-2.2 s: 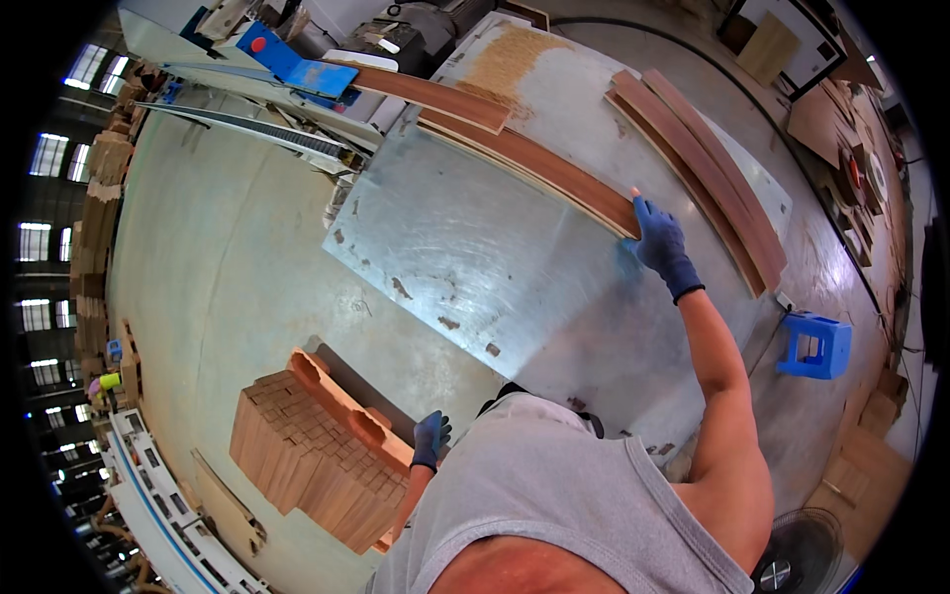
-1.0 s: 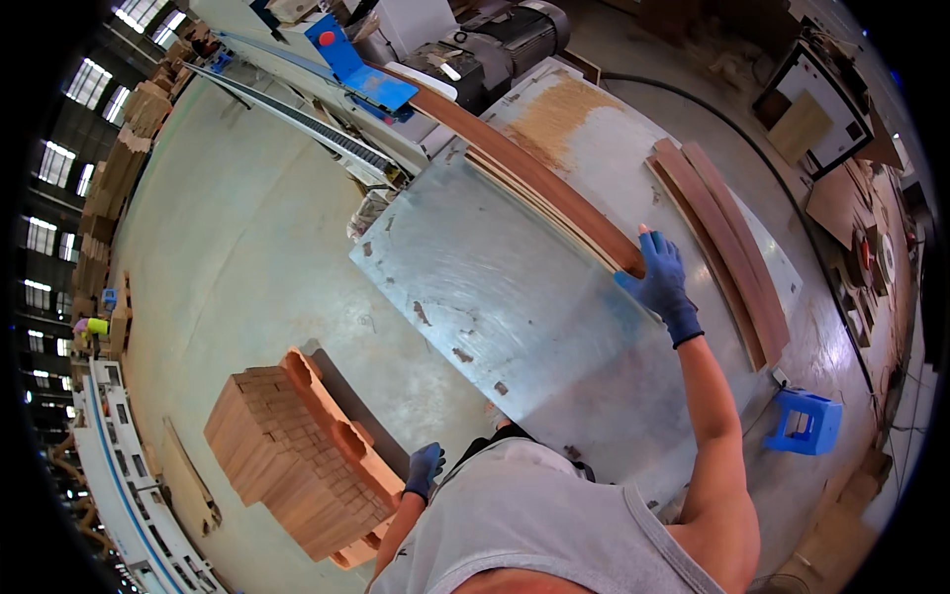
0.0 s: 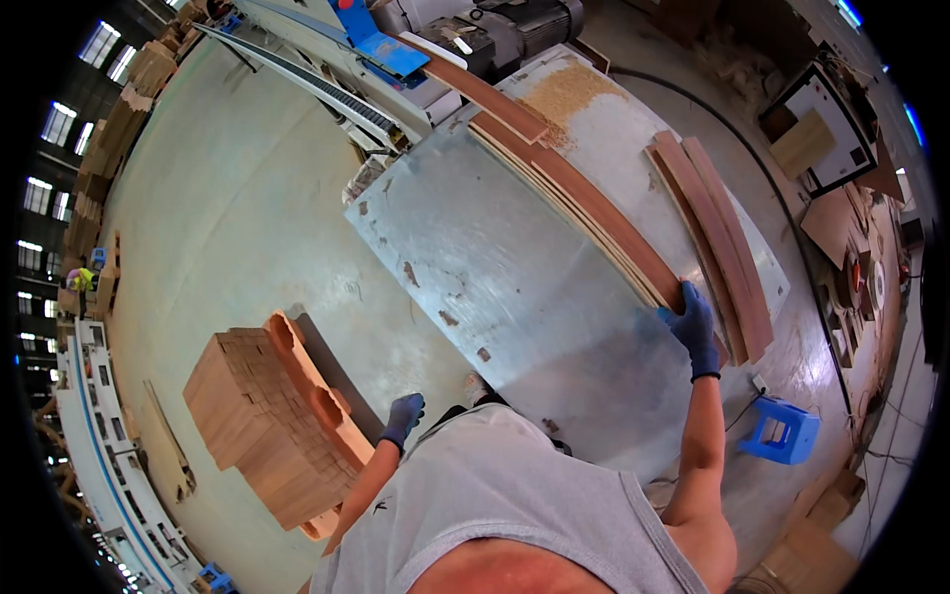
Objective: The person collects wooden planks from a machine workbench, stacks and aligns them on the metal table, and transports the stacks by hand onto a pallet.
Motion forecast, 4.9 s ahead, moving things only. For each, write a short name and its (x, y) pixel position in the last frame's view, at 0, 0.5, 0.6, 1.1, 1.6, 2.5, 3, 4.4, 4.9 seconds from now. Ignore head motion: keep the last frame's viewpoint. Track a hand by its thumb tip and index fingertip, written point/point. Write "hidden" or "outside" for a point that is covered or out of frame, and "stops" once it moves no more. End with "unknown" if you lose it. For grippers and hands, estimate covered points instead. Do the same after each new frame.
stack of wooden planks: (597, 220) (597, 211) (590, 206) (576, 195) (561, 190) (578, 193) (572, 187) (578, 189) (568, 186)
left hand: (419, 397)/(425, 397) (424, 397)/(430, 401) (425, 399)/(430, 402) (423, 401)/(428, 403) (422, 401)/(425, 402) (435, 386)/(439, 391) (431, 393)/(434, 397) stops
right hand: (663, 310)/(683, 276) (639, 277)/(658, 249) (624, 263)/(643, 236) (597, 237)/(617, 206) (522, 130)/(537, 106) (644, 287)/(656, 254) (593, 205)/(606, 179) (649, 279)/(657, 248) (624, 236)/(633, 211)

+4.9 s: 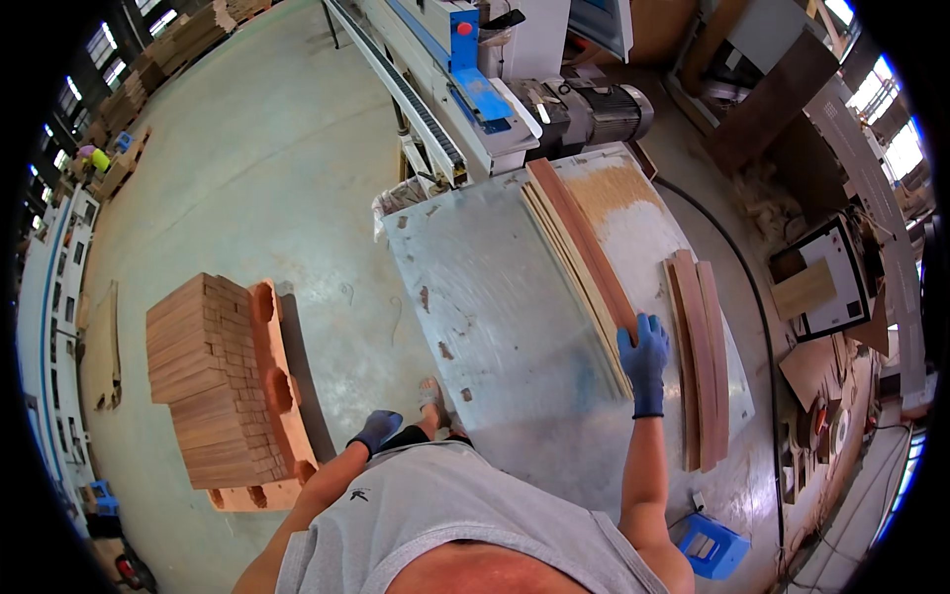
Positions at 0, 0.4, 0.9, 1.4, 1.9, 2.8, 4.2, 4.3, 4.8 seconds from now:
stack of wooden planks: (592, 272) (593, 267) (591, 262) (584, 263) (585, 267) (590, 273) (541, 314) (520, 335) (480, 380)
left hand: (398, 416)/(398, 422) (398, 415)/(396, 423) (401, 414)/(400, 420) (399, 415)/(398, 422) (398, 417)/(399, 423) (403, 411)/(403, 417) (405, 378)/(411, 380) (394, 355)/(403, 357) (379, 322)/(394, 309)
right hand: (626, 330)/(641, 311) (604, 270)/(616, 255) (583, 242)/(595, 230) (569, 219)/(581, 206) (565, 202)/(579, 188) (602, 295)/(619, 269) (556, 334)/(554, 321) (539, 356)/(537, 338) (516, 406)/(509, 371)

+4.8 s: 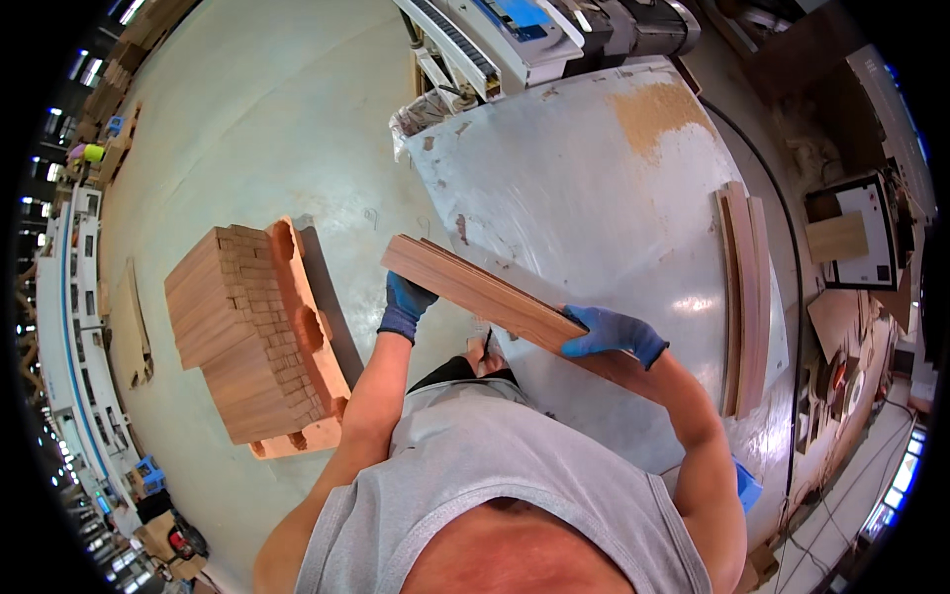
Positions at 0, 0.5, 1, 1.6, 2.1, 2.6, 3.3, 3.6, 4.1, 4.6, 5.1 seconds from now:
stack of wooden planks: (522, 315) (518, 310) (550, 305) (554, 308) (559, 312) (566, 320) (571, 324) (568, 321) (501, 315) (457, 305) (317, 420)
left hand: (409, 257)/(424, 240) (417, 249)/(416, 228) (462, 158)/(476, 158) (468, 195)/(490, 194) (475, 207)/(496, 200) (487, 217)/(498, 201) (576, 301)/(580, 278) (571, 299)/(575, 276) (389, 312)/(405, 305) (435, 317)/(450, 300) (306, 446)/(307, 420)
right hand: (565, 349)/(555, 306) (575, 359)/(563, 301) (559, 360)/(583, 317) (559, 364)/(592, 314) (563, 371)/(595, 319) (567, 365)/(590, 321) (588, 391)/(614, 344) (590, 385)/(611, 346) (545, 367)/(549, 325) (513, 364)/(507, 323) (362, 468)/(343, 425)

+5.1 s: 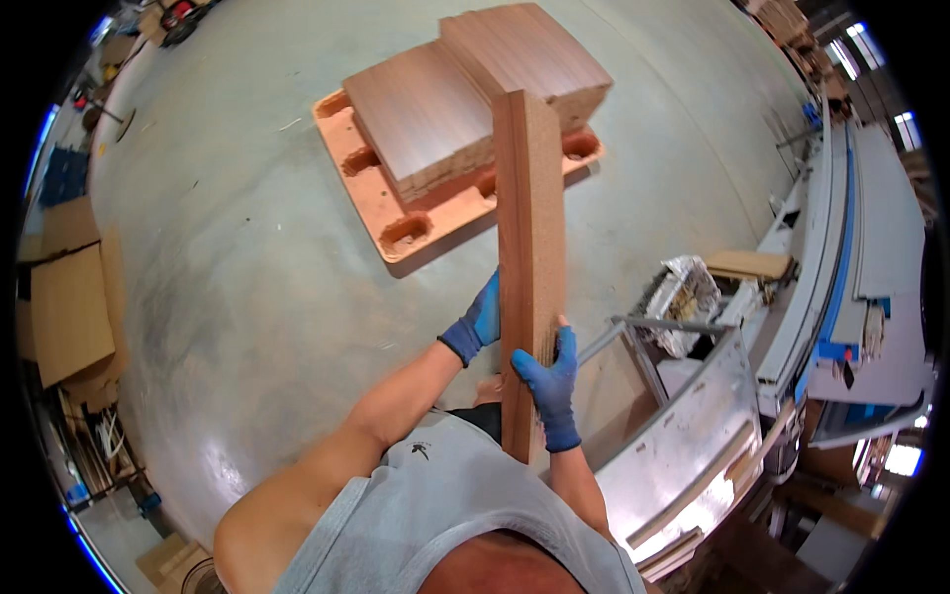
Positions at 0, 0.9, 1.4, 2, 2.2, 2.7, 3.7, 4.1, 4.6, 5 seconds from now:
stack of wooden planks: (531, 270) (336, 184) (346, 159) (357, 155) (359, 153) (362, 150) (369, 148) stops
left hand: (502, 259)/(526, 255) (324, 185)/(340, 185) (340, 157)/(351, 164) (353, 151)/(358, 154) (356, 151)/(361, 152) (363, 159)/(365, 161) (349, 193)/(355, 200) (346, 221)/(350, 231) (399, 231)/(402, 242) (368, 232)/(371, 249)
right hand: (516, 355)/(559, 321) (350, 206)/(363, 192) (349, 173)/(354, 173) (360, 163)/(367, 161) (362, 161)/(373, 161) (370, 193)/(380, 188) (394, 242)/(396, 242) (428, 233)/(428, 235) (534, 273)/(533, 271) (477, 400)/(479, 405)

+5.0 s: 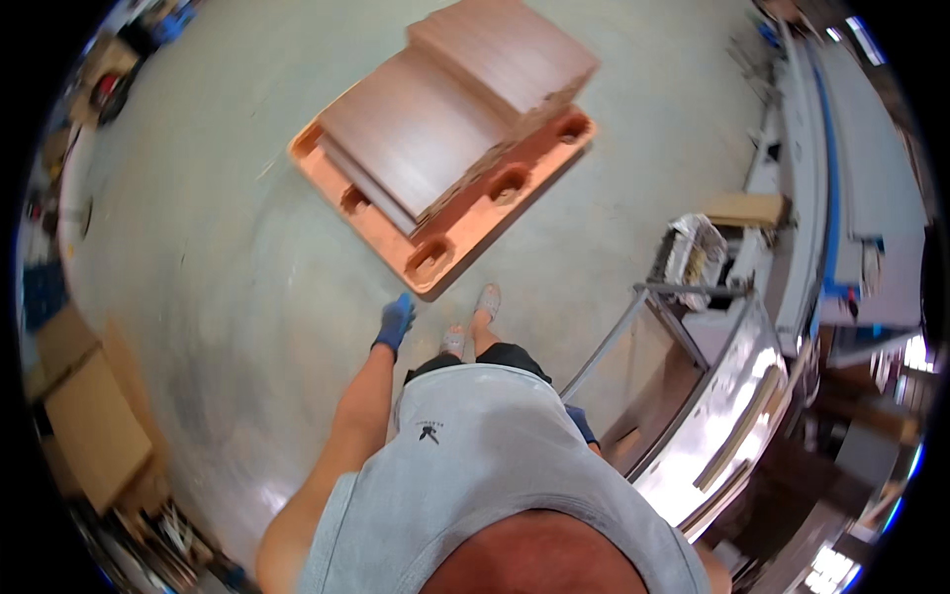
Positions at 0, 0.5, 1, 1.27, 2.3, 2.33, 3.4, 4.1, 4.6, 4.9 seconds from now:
left hand: (402, 296)/(410, 309) (422, 355)/(418, 348) (486, 311)/(484, 317) (511, 342)/(507, 337) (610, 288)/(604, 291) (607, 290)/(602, 293) (608, 286)/(598, 287) (618, 307)/(607, 307) stops
right hand: (554, 409)/(555, 412) (586, 391)/(584, 399) (665, 413)/(668, 409) (685, 434)/(694, 433) (670, 444)/(679, 448) stops

